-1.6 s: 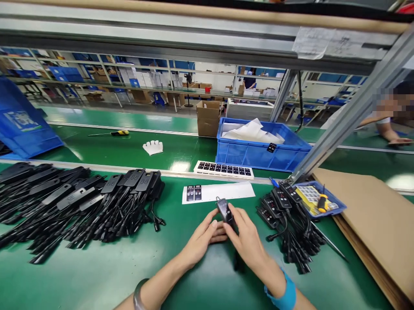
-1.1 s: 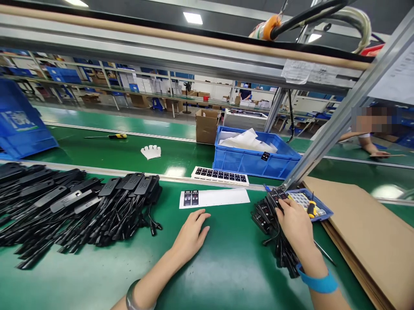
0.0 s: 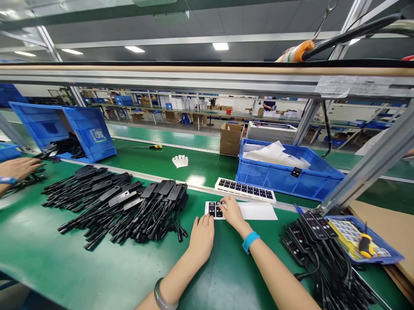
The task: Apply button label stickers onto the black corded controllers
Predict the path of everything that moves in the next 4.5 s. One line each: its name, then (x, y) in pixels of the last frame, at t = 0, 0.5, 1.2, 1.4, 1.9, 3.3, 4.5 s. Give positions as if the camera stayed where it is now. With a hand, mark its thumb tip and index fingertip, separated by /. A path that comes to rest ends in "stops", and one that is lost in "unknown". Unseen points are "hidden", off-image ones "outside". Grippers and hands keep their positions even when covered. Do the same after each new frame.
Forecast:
black corded controller: (175, 192) (172, 194) (228, 242) (234, 250) (250, 256) (247, 253) (284, 246)
black button label sticker: (219, 209) (248, 227) (261, 241) (263, 247) (253, 254) (246, 252) hidden
left hand: (204, 228)/(212, 217) (181, 199)/(174, 190) (232, 226)/(230, 245) (236, 232)/(242, 249) (257, 276)/(254, 248) (245, 251)/(251, 248) (205, 232)/(210, 215)
right hand: (220, 203)/(219, 203) (260, 224)/(258, 226) (273, 235)/(270, 236) (273, 236)/(270, 239) (256, 241)/(257, 246) (242, 256)/(244, 237) (246, 222)/(239, 214)

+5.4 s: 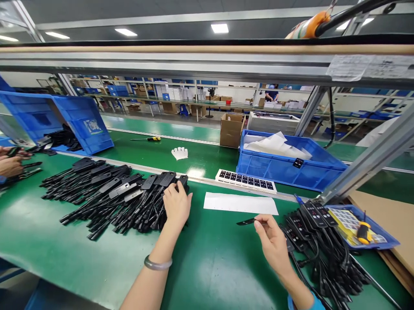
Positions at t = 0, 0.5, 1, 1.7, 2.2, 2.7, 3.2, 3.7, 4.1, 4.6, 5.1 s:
black corded controller: (181, 184) (217, 206) (250, 242) (254, 244) (254, 245) (251, 246) (244, 238) (252, 235) (273, 239) stops
black button label sticker: (246, 221) (259, 230) (254, 240) (254, 244) (255, 245) (251, 245) (244, 236) (253, 235) (273, 239) stops
white sticker backing strip: (241, 203) (241, 203) (241, 203) (241, 203) (241, 203) (241, 203) (241, 203) (241, 203) (236, 203) (255, 154) (271, 142)
left hand: (189, 193)/(183, 181) (220, 213)/(218, 201) (258, 258)/(254, 236) (261, 257)/(258, 241) (262, 258)/(257, 243) (255, 253)/(255, 243) (250, 235)/(251, 232) (244, 230)/(241, 222) (243, 232)/(243, 226) (246, 236)/(246, 232) (247, 237)/(247, 232)
right hand: (257, 222)/(254, 221) (269, 226)/(266, 227) (259, 229)/(257, 229) (256, 232)/(258, 231) (256, 232)/(259, 233) (251, 235)/(253, 229) (248, 239)/(243, 222) (258, 246)/(252, 225) (270, 214)/(262, 196) (271, 172)/(271, 179) (264, 168)/(262, 171)

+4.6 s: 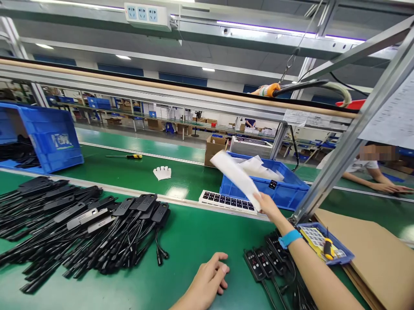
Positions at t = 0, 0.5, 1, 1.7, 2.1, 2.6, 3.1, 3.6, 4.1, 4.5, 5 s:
white sticker backing strip: (237, 177) (251, 165) stops
white sheet full of black button stickers: (228, 201) (228, 201) (227, 203) outside outside outside outside outside outside outside outside
left hand: (229, 264)/(230, 260) (230, 265)/(230, 260) (230, 269)/(229, 262) (234, 299)/(237, 303) outside outside outside outside outside outside outside
right hand: (250, 194)/(251, 201) (245, 190)/(243, 192) (232, 206)/(233, 203) outside/(245, 309) outside outside outside outside outside outside outside

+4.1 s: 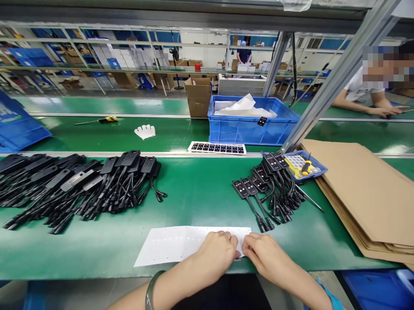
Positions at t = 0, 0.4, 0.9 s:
left hand: (238, 252)/(233, 247) (229, 256)/(234, 254) (233, 246)/(236, 248)
right hand: (250, 248)/(248, 258) (250, 245)/(250, 255) (244, 244)/(244, 249)

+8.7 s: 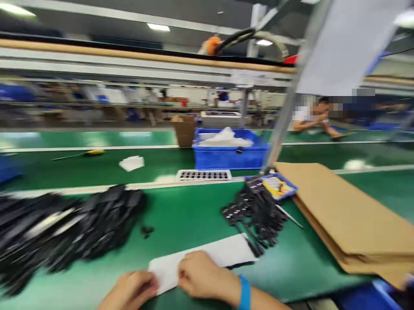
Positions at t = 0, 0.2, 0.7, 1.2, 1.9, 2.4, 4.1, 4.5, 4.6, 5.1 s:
black corded controller: hidden (113, 195) (113, 195) (113, 195) (113, 195) (113, 195) (111, 196) (170, 201) (189, 211) (207, 225)
black button label sticker: hidden hidden hidden hidden hidden hidden hidden (221, 196) (216, 201) (206, 221)
white sheet full of black button stickers: (204, 260) (208, 261) (207, 261) (207, 256) (201, 257) (193, 260) (187, 189) stops
right hand: (176, 286)/(178, 283) (178, 280)/(179, 286) (180, 272)/(180, 282) (189, 267)/(189, 274) (210, 255)/(208, 258) (228, 250)/(228, 254) unknown

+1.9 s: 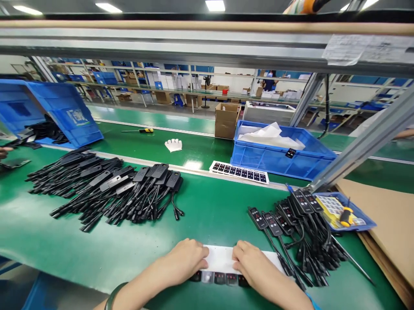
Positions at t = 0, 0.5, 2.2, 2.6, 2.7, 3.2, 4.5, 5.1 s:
black corded controller: (159, 171) (159, 171) (157, 172) (206, 192) (223, 209) (241, 230) (241, 232) (234, 227)
black button label sticker: hidden hidden hidden (266, 206) (258, 209) (242, 227) (241, 230) (234, 224)
white sheet full of black button stickers: (230, 263) (223, 263) (225, 185) stops
left hand: (204, 263)/(199, 269) (193, 282)/(195, 262) (162, 176)/(154, 168) (211, 197)/(208, 192) (229, 212)/(226, 208) (245, 246)/(243, 223) (244, 236)/(242, 226) (239, 222)/(240, 219)
right hand: (240, 264)/(237, 266) (263, 269)/(262, 273) unknown

